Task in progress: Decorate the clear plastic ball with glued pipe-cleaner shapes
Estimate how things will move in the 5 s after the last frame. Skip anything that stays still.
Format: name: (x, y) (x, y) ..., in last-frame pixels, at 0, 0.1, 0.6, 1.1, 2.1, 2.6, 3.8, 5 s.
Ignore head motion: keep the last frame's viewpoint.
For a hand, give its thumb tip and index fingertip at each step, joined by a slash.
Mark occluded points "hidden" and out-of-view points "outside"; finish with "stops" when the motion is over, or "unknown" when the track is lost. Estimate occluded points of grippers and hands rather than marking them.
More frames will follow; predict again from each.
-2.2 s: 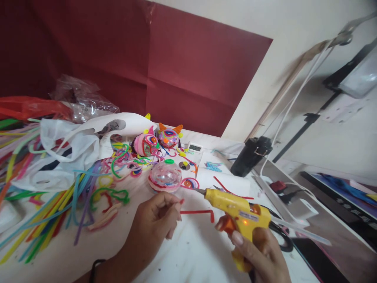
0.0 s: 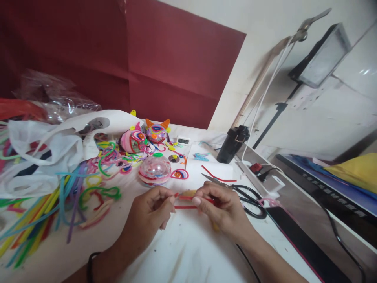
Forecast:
left hand: (175, 199)/(173, 208) (175, 199)/(173, 208) (175, 199)/(174, 204) (175, 199)/(174, 201) (175, 199)/(174, 203) (174, 199)/(173, 207) (175, 201)/(174, 206) (172, 190)/(167, 198)
right hand: (194, 198)/(195, 205) (193, 195)/(195, 203) (190, 196)/(192, 204) (189, 194)/(190, 203) (187, 194)/(188, 205) (187, 196)/(187, 205) (186, 200)/(184, 205) (190, 202)/(188, 190)

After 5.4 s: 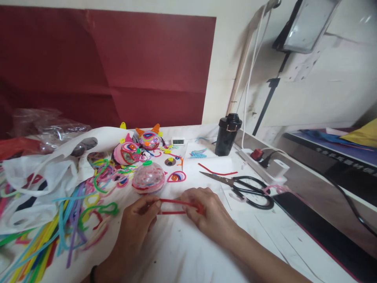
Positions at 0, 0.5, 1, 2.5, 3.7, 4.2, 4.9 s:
left hand: (162, 201)/(161, 205) (161, 200)/(161, 204) (162, 202)/(162, 206) (165, 205)/(165, 205) (163, 202)/(166, 196) (164, 201)/(167, 202) (164, 203)/(167, 201)

